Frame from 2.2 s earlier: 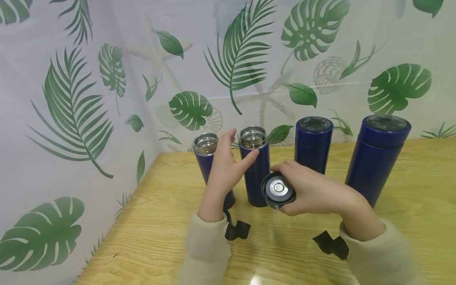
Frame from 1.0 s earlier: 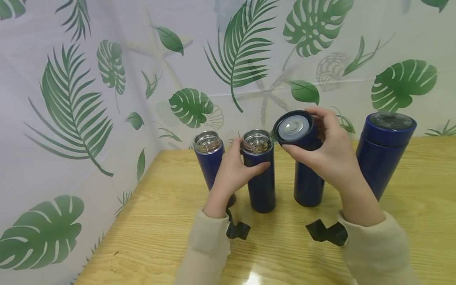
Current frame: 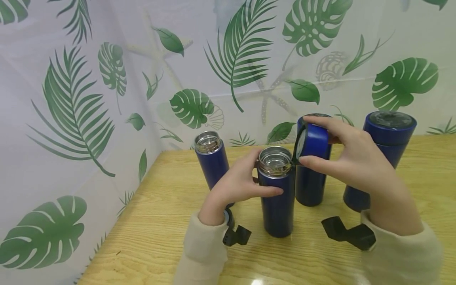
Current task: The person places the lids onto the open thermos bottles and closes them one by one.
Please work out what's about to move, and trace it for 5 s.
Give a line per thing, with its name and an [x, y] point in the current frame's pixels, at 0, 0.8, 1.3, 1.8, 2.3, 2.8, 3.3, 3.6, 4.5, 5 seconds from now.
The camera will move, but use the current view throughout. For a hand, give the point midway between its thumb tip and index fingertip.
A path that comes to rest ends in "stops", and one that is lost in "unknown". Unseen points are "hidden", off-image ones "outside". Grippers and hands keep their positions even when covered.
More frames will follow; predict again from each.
blue thermos bottle: [277, 194] [285, 202] stops
blue thermos lid: [312, 145] [288, 151] [285, 156] [284, 160] stops
right hand: [302, 139] [282, 145] [278, 152] [277, 154] [286, 147] [284, 146] [285, 144] [281, 145] stops

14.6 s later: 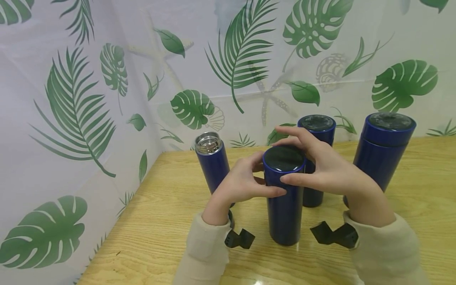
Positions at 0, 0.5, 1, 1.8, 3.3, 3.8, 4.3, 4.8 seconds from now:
blue thermos bottle: [285, 203] [284, 204] [281, 200] [280, 197] [268, 179] [263, 171] [262, 169] [261, 167]
blue thermos lid: [284, 163] [284, 165] [281, 161] [280, 159] [267, 142] [259, 135] stops
left hand: [286, 171] [285, 173] [284, 170] [283, 168] [271, 156] [262, 150] [261, 148] [256, 143]
right hand: [282, 152] [279, 152] [276, 151] [275, 147] [286, 140] stops

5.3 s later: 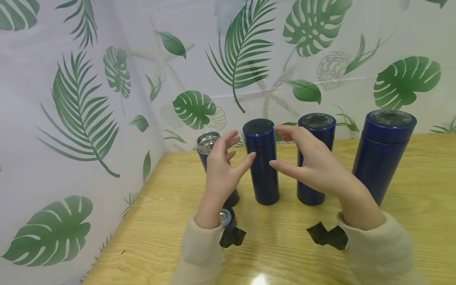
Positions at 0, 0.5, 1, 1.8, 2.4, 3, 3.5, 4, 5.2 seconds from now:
blue thermos bottle: [206, 158] [206, 158] [206, 158] [206, 158] [206, 158] [206, 158] [206, 158] [216, 168] [238, 185]
blue thermos lid: [227, 218] [227, 218] [227, 218] [227, 218] [227, 218] [218, 217] [219, 222] [224, 227] [276, 172]
left hand: [250, 142] [215, 144] [196, 144] [203, 147] [206, 148] [208, 149] [213, 151] [219, 150] [243, 163]
right hand: [276, 145] [267, 150] [245, 147] [219, 186] [215, 203] [219, 210] [222, 215] [227, 219] [273, 166]

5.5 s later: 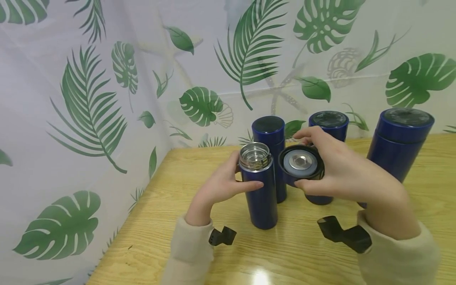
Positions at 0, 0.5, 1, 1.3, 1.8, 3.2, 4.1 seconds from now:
blue thermos bottle: [260, 188] [280, 192] [289, 195] [290, 196] [292, 198] stops
blue thermos lid: [301, 164] [320, 157] [331, 156] [334, 156] [337, 156] [301, 150] [292, 161]
left hand: [262, 165] [282, 169] [290, 173] [291, 175] [294, 177] stops
right hand: [295, 158] [316, 146] [325, 147] [326, 147] [328, 149] [297, 146] [287, 158]

